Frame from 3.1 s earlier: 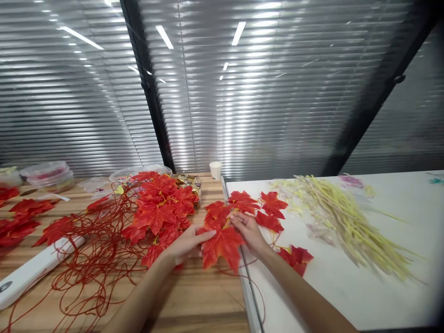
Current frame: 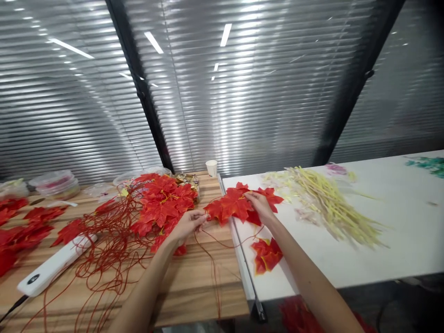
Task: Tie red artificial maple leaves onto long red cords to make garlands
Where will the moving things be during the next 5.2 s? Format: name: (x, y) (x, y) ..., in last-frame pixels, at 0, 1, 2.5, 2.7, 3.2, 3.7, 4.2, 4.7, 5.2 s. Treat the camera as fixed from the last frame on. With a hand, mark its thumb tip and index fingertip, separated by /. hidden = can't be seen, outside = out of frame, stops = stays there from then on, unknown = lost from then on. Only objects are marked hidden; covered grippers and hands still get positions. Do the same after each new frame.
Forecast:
red cord garland with maple leaves: (243, 211) (249, 219) (254, 218) (258, 215) (256, 213) (257, 214) (256, 211) (254, 210) (254, 208)
red maple leaf sprig with yellow stem: hidden hidden (198, 223) (214, 221) (215, 218) (218, 225) (219, 226) (218, 226) (216, 219)
left hand: (210, 218)/(209, 220) (216, 219)/(216, 228) (194, 209)/(197, 209) (217, 218)/(220, 221) (215, 215)/(216, 219) (220, 220)/(218, 217) (221, 223)/(220, 220) (220, 221)/(220, 219) (216, 216)/(218, 213)

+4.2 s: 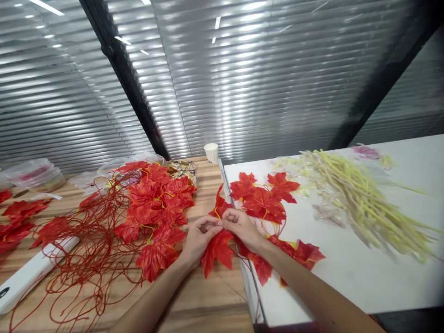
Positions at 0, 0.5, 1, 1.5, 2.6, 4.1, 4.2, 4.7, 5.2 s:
red maple leaf sprig with yellow stem: (219, 231) (217, 231) (214, 222) (217, 227) (217, 229) (217, 225) stops
left hand: (222, 227)/(221, 223) (220, 225)/(220, 221) (215, 219)/(218, 212) (216, 220)/(220, 213) (216, 224)/(222, 216) stops

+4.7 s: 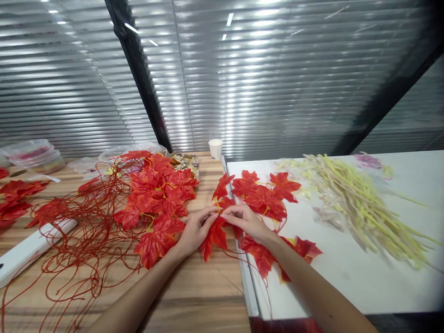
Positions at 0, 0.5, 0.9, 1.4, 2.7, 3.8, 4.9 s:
left hand: (217, 216)/(221, 211) (217, 217)/(222, 211) (217, 217)/(222, 213) (217, 217)/(223, 217) (218, 219)/(221, 221) stops

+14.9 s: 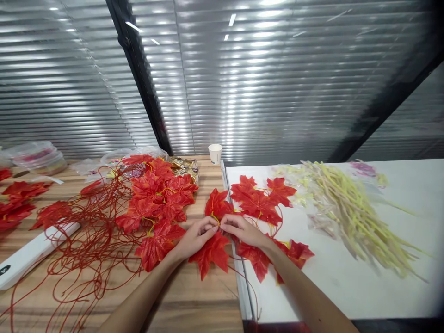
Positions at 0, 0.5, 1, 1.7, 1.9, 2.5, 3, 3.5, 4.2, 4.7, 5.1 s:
red cord garland with maple leaves: (262, 212) (266, 217) (268, 215) (265, 214) (263, 217) (262, 215) (264, 214) (273, 228) outside hidden hidden
red maple leaf sprig with yellow stem: (214, 232) (213, 238) (214, 240) (212, 239) (213, 236) (211, 232) (210, 232) (224, 223) outside hidden hidden
left hand: (218, 229)/(218, 231) (220, 235)/(219, 237) (217, 230)/(215, 238) (216, 232)/(218, 236) (217, 230)/(217, 236) (215, 226)/(206, 237) (213, 225)/(213, 222) unknown
right hand: (221, 227)/(222, 232) (222, 230)/(222, 237) (218, 233)/(223, 240) (214, 232)/(223, 240) (213, 234)/(220, 236) (215, 231)/(222, 236) (214, 230)/(216, 233) (231, 222)/(229, 222) unknown

